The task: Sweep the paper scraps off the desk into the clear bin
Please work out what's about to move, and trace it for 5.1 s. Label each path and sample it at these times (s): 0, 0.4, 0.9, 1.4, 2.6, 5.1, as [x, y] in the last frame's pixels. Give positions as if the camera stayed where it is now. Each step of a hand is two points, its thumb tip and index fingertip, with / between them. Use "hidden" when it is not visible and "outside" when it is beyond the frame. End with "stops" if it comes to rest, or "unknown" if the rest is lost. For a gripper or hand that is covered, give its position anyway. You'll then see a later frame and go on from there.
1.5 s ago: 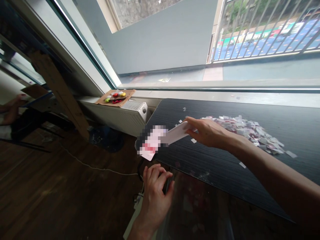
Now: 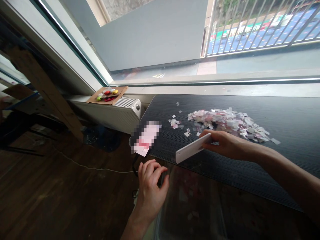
white plastic scraper: [193, 148] [184, 141] [193, 146] [199, 137] [214, 169] outside
left hand: [163, 174]/[167, 171] [163, 173]/[168, 171] [166, 165]/[171, 161] [169, 161]/[172, 164] [176, 171]/[181, 170] [185, 170]/[189, 166]
right hand: [202, 145]/[200, 145] [198, 141]/[198, 139] [205, 146]/[212, 145] [209, 144]/[216, 142] [224, 176]/[229, 177] outside

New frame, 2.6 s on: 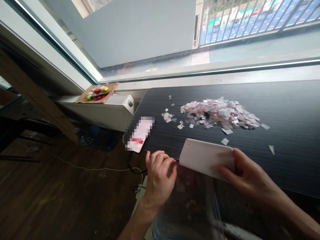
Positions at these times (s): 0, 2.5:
white plastic scraper: [207, 159] outside
left hand: [171, 164]/[175, 163] [179, 161]/[182, 157]
right hand: [217, 164]/[222, 164] outside

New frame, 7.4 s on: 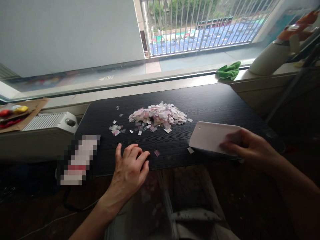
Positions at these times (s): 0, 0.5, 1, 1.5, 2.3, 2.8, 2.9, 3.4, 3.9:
white plastic scraper: [215, 139] [216, 147] [213, 148] [208, 150] [171, 155] [172, 159] [173, 148] [119, 125] [127, 110]
left hand: [147, 160]/[150, 154] [183, 173]/[187, 162] [175, 179]/[180, 170] [156, 173]/[162, 164] [133, 181]/[138, 174] [125, 180]/[130, 172] [122, 179]/[128, 171] [116, 183]/[122, 173] [119, 179]/[124, 169]
right hand: [222, 143]/[226, 142] [224, 150]/[224, 145] [220, 153]/[221, 148] [214, 153]/[217, 151] [178, 159]/[182, 158] [181, 162]/[182, 157] [179, 157]/[178, 149] [137, 127]/[133, 128] [140, 112]/[134, 110]

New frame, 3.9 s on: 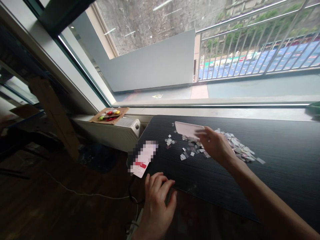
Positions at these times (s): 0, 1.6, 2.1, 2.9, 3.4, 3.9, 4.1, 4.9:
white plastic scraper: [190, 131] [186, 139] [196, 133] stops
pile of paper scraps: [222, 145] [209, 147] [218, 142] stops
right hand: [200, 135]/[194, 131] [197, 133]/[187, 133] [216, 124]/[203, 120] [210, 113]/[210, 111] [205, 112]/[206, 110] [221, 132]/[224, 136] [218, 131]/[221, 134] [193, 115]/[194, 114]

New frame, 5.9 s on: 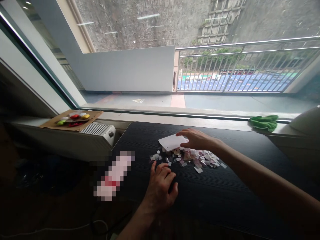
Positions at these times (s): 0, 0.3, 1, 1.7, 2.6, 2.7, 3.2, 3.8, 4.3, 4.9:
white plastic scraper: [173, 142] [170, 142] [216, 165] [220, 175] [231, 192] [223, 181] [229, 199] [244, 209] [220, 173] [218, 185]
left hand: [174, 182]/[177, 178] [173, 182]/[176, 178] [174, 181]/[177, 178] [175, 182]/[177, 179] [177, 190]/[180, 186] stops
right hand: [181, 146]/[176, 138] [173, 149]/[168, 142] [229, 170]/[217, 161] [237, 181]/[223, 175] [243, 195]/[232, 191] [228, 180]/[225, 180] [231, 194]/[232, 196] [248, 208]/[244, 208] [226, 174]/[220, 171] [222, 178]/[219, 179]

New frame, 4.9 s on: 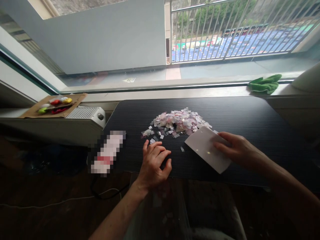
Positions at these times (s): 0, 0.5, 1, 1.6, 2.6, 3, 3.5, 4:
white plastic scraper: [209, 149] [202, 163] [192, 171] [185, 154] [182, 150] [179, 151] [184, 163] [179, 169]
left hand: [169, 158]/[172, 155] [147, 169]/[152, 164] [149, 177]/[156, 169] [150, 177]/[156, 168] [150, 178]/[156, 169] [150, 177]/[156, 168] [146, 177]/[150, 168] [147, 179]/[151, 170]
right hand: [213, 143]/[211, 144] [204, 153]/[201, 155] [193, 163]/[195, 166] [189, 152]/[185, 146] [186, 149]/[180, 146] [182, 149]/[177, 146] [185, 156]/[181, 155] [179, 162]/[176, 162]

